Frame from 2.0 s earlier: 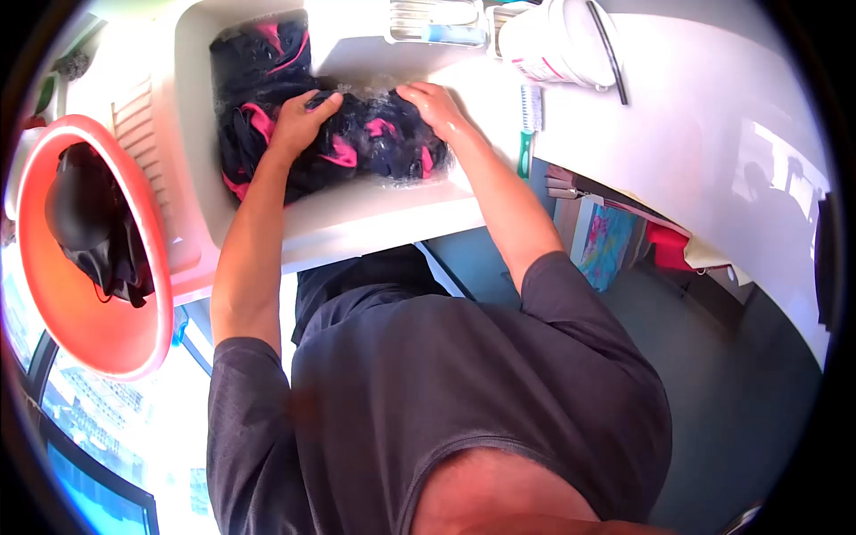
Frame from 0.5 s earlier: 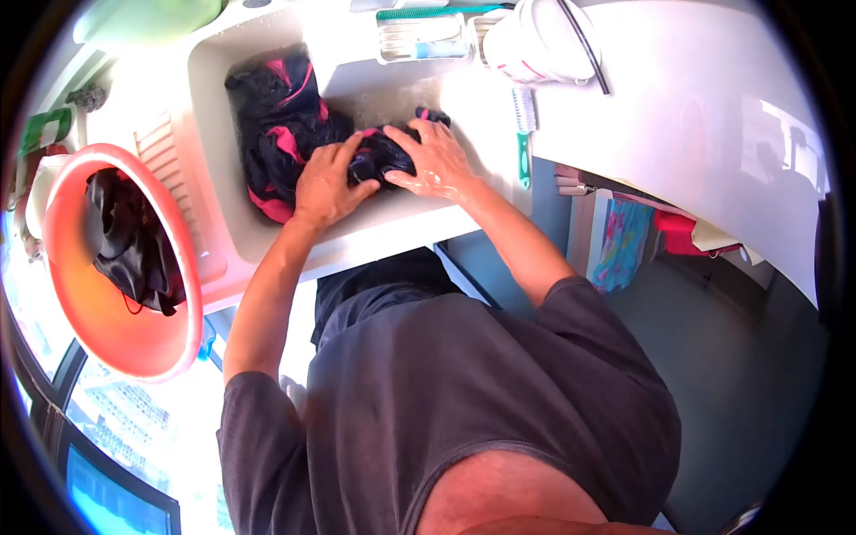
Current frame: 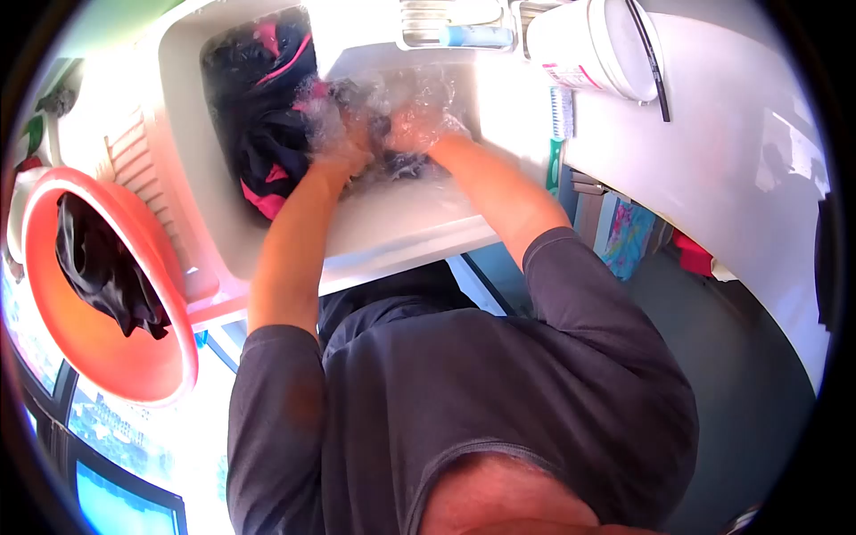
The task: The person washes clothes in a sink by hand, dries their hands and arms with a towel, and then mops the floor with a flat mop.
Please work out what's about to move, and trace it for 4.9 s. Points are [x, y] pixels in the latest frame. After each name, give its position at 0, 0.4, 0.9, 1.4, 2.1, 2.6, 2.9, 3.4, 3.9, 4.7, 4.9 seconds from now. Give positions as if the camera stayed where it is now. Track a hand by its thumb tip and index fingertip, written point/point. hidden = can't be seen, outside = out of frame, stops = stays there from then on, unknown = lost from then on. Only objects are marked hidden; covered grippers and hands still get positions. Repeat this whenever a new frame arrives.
wet navy and pink clothing: [318, 127] [325, 147] [323, 139] [322, 135] [297, 128] [306, 140] [297, 152] [325, 189] [315, 135] [323, 159] [314, 141]
left hand: [367, 129]/[347, 111] [374, 166]/[367, 134] [364, 191]/[340, 126] [337, 174]/[336, 150] [306, 137]/[278, 111] [301, 159]/[274, 132] [298, 196]/[270, 163] [329, 218]/[293, 167] [307, 137]/[292, 127] [321, 197]/[302, 152] [322, 153]/[302, 120]
right hand: [396, 142]/[395, 131] [417, 138]/[418, 129] [368, 183]/[371, 124] [385, 146]/[383, 125] [313, 185]/[311, 135] [321, 181]/[346, 136] [313, 190]/[328, 151] [416, 210]/[407, 148] [330, 145]/[349, 112] [384, 195]/[373, 135] [335, 178]/[321, 127]

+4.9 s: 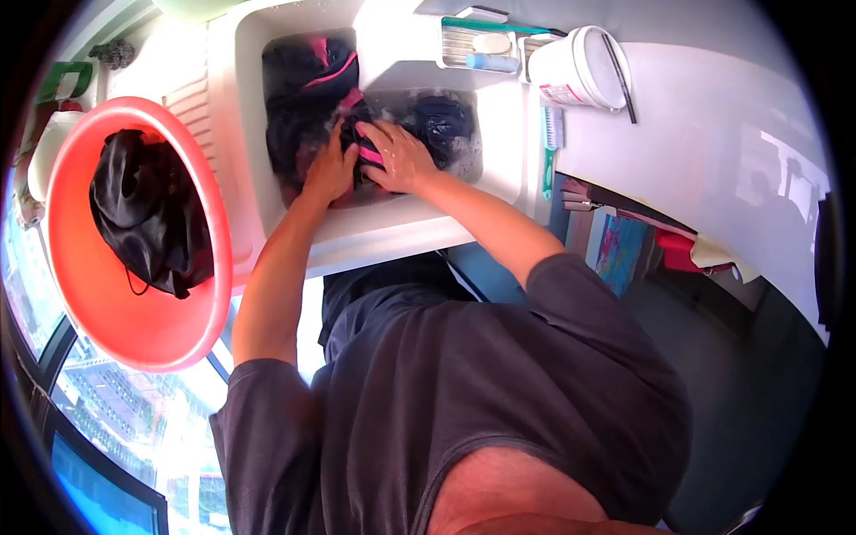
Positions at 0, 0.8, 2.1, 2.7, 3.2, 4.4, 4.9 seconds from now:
wet navy and pink clothing: [354, 136] [366, 147] [363, 141] [341, 121] [346, 127] [345, 119] [345, 127]
left hand: [360, 148]/[342, 120] [353, 155]/[353, 142] [341, 157]/[324, 130] [332, 108]/[304, 95] [329, 135]/[303, 128] [343, 77]/[308, 51] [319, 80]/[295, 74]
right hand: [369, 168]/[364, 124] [410, 163]/[404, 134] [404, 174]/[383, 137] [346, 141]/[341, 113] [367, 148]/[365, 126] [345, 152]/[348, 112] [354, 110]/[363, 99]

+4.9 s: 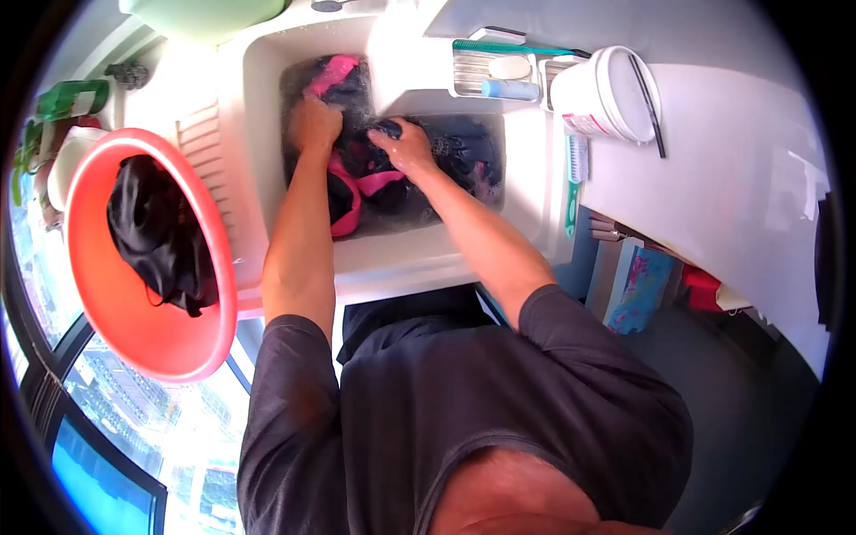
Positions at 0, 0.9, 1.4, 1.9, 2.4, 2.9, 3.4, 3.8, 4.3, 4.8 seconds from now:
wet navy and pink clothing: [361, 154] [361, 176] [391, 165] [389, 170] [398, 171] [393, 161] [391, 168] [393, 175] [378, 166] [377, 171]
left hand: [335, 104]/[311, 97] [337, 194]/[326, 160] [388, 190]/[381, 135] [377, 174]/[360, 142] [420, 239]/[413, 170] [413, 190]/[401, 146] [385, 182]/[378, 160] [385, 217]/[374, 162] [381, 189]/[376, 136] [383, 190]/[371, 157]
right hand: [369, 138]/[380, 126] [389, 183]/[393, 145] [418, 173]/[423, 138] [413, 172]/[421, 147] [434, 207]/[449, 153] [422, 174]/[428, 136] [429, 162]/[444, 150] [463, 214]/[478, 198] [409, 190]/[410, 152] [408, 179]/[417, 157]

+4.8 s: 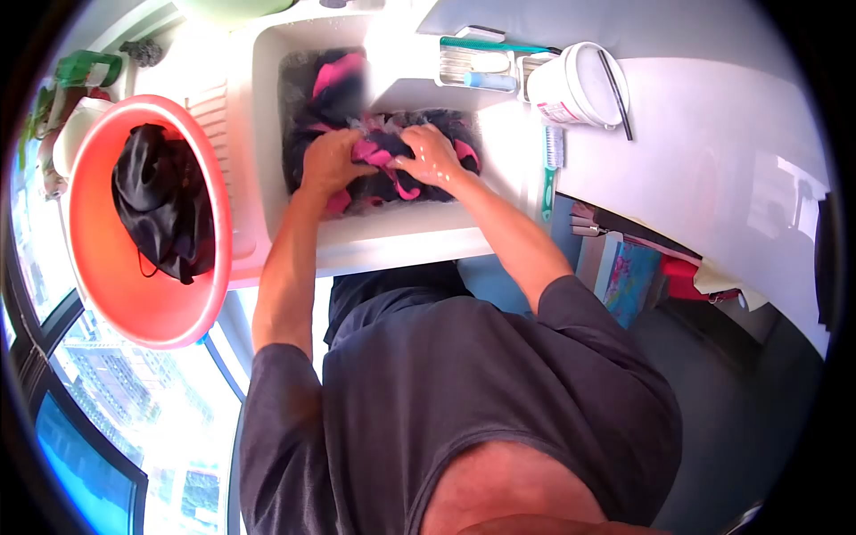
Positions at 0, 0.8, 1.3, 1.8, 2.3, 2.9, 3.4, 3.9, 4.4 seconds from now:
wet navy and pink clothing: [368, 154] [359, 149] [358, 149] [357, 152] [354, 162] [352, 152] [336, 149] [356, 152] [369, 163]
left hand: [373, 171]/[363, 140] [351, 131]/[326, 96] [345, 122]/[328, 115] [322, 106]/[303, 96] [316, 122]/[279, 107] [323, 129]/[305, 122] [325, 131]/[301, 122] [347, 187]/[300, 152] [339, 157]/[314, 144]
right hand: [395, 162]/[404, 143] [369, 172]/[374, 125] [363, 147]/[372, 119] [397, 179]/[404, 169] [406, 192]/[404, 179] [316, 117]/[324, 98] [308, 90]/[322, 81] [342, 154]/[340, 115] [333, 125]/[332, 102]

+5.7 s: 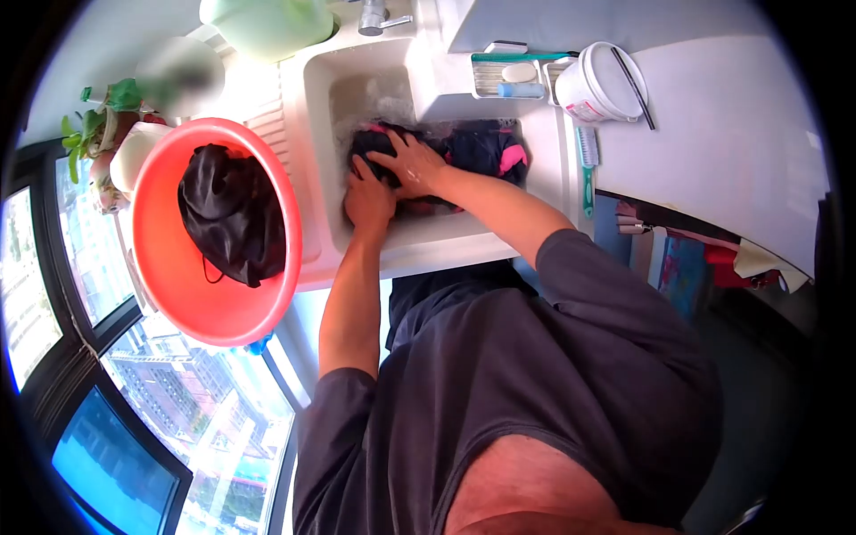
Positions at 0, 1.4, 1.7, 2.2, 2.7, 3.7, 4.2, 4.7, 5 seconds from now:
wet navy and pink clothing: [415, 167] [412, 192] [403, 186] [413, 172] [419, 167] [399, 164] [413, 162] [405, 161] [393, 156]
left hand: [389, 180]/[356, 158] [389, 188]/[375, 176] [367, 174]/[342, 162] [385, 190]/[333, 170] [392, 211]/[373, 186] [399, 199]/[364, 175] [394, 161]/[378, 159] [365, 180]/[356, 161] [359, 180]/[343, 160]
right hand: [395, 192]/[372, 155] [419, 186]/[399, 179] [413, 166]/[399, 157] [459, 208]/[446, 185] [445, 192]/[441, 170] [370, 141]/[369, 112] [372, 117]/[379, 110] [419, 201]/[411, 165] [404, 190]/[396, 167]

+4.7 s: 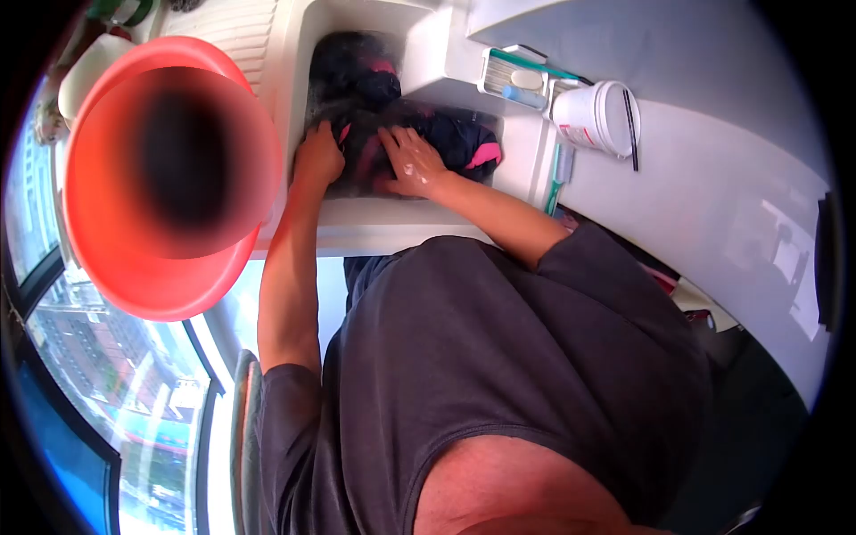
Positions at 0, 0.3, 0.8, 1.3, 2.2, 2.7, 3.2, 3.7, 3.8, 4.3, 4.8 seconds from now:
wet navy and pink clothing: [381, 134] [366, 125] [382, 140] [391, 149] [367, 120] [373, 119] [378, 133] stops
left hand: [332, 145]/[327, 122] [330, 144]/[317, 119] [360, 175]/[349, 146] [359, 182]/[349, 156] [356, 182]/[340, 164] [347, 184]/[341, 173] [355, 199]/[350, 189] [363, 208]/[355, 192] [363, 209]/[354, 193] [502, 279]/[508, 256] [478, 272]/[478, 245]
right hand: [386, 178]/[387, 139] [368, 162]/[365, 136] [417, 193]/[416, 162] [427, 183]/[437, 151] [384, 158]/[374, 136] [373, 179]/[370, 154] [398, 193]/[386, 174] [392, 172]/[397, 155] [402, 184]/[408, 169] [619, 303]/[586, 286] [572, 291]/[538, 266]

